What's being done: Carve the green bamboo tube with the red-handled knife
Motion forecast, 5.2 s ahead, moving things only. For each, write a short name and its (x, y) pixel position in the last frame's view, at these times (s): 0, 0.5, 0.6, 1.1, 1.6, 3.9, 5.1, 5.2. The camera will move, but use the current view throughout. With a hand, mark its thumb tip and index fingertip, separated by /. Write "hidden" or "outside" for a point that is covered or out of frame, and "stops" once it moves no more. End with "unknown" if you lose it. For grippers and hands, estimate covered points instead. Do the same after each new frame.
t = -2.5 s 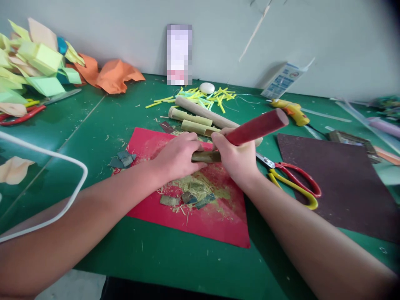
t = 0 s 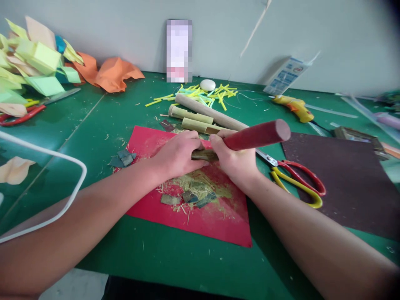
red-handled carving knife: (245, 138) (249, 133) (249, 134) (255, 140) (290, 142) (174, 126) (189, 137) (189, 136)
green bamboo tube: (199, 154) (199, 154) (199, 154) (200, 155) (208, 154) (196, 160) (195, 164) (195, 164)
left hand: (204, 160)/(202, 154) (205, 160)/(204, 151) (205, 160)/(204, 151) (203, 159)/(203, 150) (206, 159)/(207, 149) (195, 118)/(182, 126) (209, 140)/(205, 143) (211, 139)/(208, 140)
right hand: (213, 139)/(220, 152) (216, 135)/(221, 149) (216, 135)/(220, 149) (217, 135)/(220, 150) (254, 118)/(238, 140) (218, 163)/(204, 156) (210, 165)/(203, 158) (203, 169)/(200, 156)

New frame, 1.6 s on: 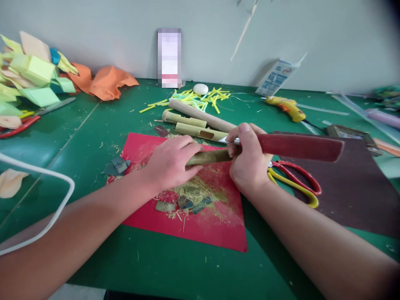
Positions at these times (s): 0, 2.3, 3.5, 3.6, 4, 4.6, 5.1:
red-handled carving knife: (278, 144) (164, 133) (180, 143) (180, 142) (183, 145) (179, 146) (171, 146)
green bamboo tube: (201, 157) (190, 165) (190, 168) stops
left hand: (200, 163)/(201, 153) (183, 124)/(172, 133) (200, 145)/(196, 148) (201, 144)/(199, 145) (205, 148)/(199, 149) (201, 146)/(197, 153) (195, 144)/(190, 155)
right hand: (242, 121)/(230, 143) (212, 166)/(198, 160) (204, 169)/(197, 162) (198, 173)/(194, 160) (193, 174)/(197, 161) stops

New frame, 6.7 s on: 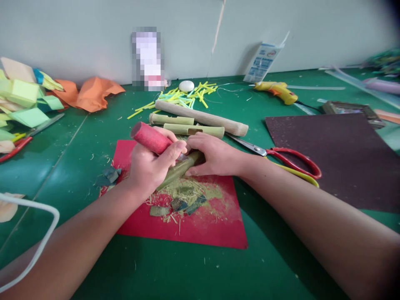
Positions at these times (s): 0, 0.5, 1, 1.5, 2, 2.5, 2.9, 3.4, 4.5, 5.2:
red-handled carving knife: (159, 144) (166, 138) (173, 136) (170, 141) (163, 142) (158, 146) (145, 148) (153, 148) (154, 144) (150, 144)
left hand: (184, 141)/(177, 145) (188, 140)/(183, 144) (194, 140)/(190, 150) (190, 142)/(188, 152) (183, 143)/(182, 155) (178, 147)/(176, 157) (167, 148)/(168, 161) (181, 143)/(176, 152) (178, 138)/(174, 147) (167, 131)/(166, 142)

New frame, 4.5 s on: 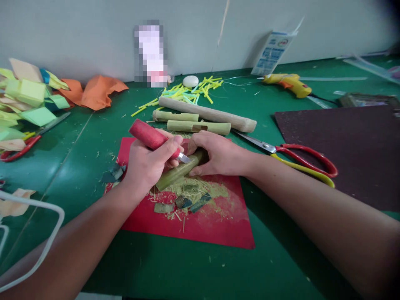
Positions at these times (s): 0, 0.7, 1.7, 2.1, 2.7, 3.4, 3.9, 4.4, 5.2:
red-handled carving knife: (157, 142) (153, 141) (146, 143) (145, 143) (147, 144) (150, 143) (155, 142) (150, 148) (150, 144)
left hand: (182, 135)/(178, 144) (171, 128)/(170, 139) (157, 125)/(164, 142) (155, 124)/(162, 140) (159, 128)/(166, 143) (175, 135)/(175, 148) (181, 140)/(172, 145) (177, 143)/(172, 152) (174, 141)/(172, 146)
right hand: (191, 175)/(192, 157) (191, 174)/(193, 156) (189, 169)/(184, 159) (188, 166)/(189, 168) (188, 146)/(193, 150) (189, 173)/(187, 161) (190, 173)/(190, 160) stops

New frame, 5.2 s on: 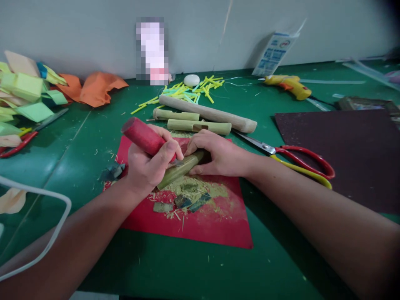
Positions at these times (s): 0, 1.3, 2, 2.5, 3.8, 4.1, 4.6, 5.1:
red-handled carving knife: (151, 142) (162, 142) (163, 136) (163, 141) (165, 142) (144, 135) (133, 134) (132, 134)
left hand: (175, 139)/(173, 145) (183, 143)/(178, 150) (186, 138)/(181, 148) (189, 143)/(184, 151) (181, 128)/(175, 147) (151, 113)/(156, 137) (133, 112)/(144, 134) (130, 113)/(142, 132)
right hand: (189, 173)/(190, 160) (190, 173)/(190, 160) (190, 173)/(190, 160) (190, 172)/(189, 159) (190, 172)/(189, 160) (188, 174)/(185, 158) (185, 168)/(185, 172) (180, 164)/(181, 169)

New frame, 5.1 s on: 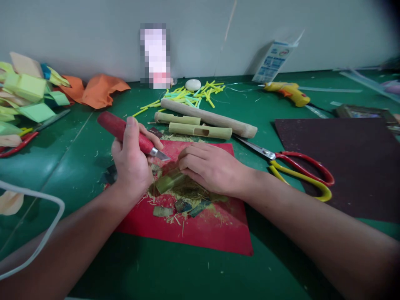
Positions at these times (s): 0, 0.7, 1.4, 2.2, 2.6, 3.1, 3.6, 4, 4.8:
red-handled carving knife: (134, 137) (140, 145) (155, 142) (159, 143) (163, 145) (167, 148) (165, 146) (164, 149) (160, 162)
left hand: (133, 117)/(144, 135) (145, 128)/(158, 147) (158, 125)/(167, 146) (175, 135)/(164, 129) (171, 135)/(158, 124) (168, 131)/(164, 129) (166, 131)/(163, 122) (169, 135)/(161, 131) (160, 150)/(155, 155)
right hand: (181, 168)/(182, 173) (185, 156)/(187, 163) (185, 160)/(188, 166) (186, 161)/(189, 168) (187, 162)/(190, 169) (193, 170)/(192, 172) stops

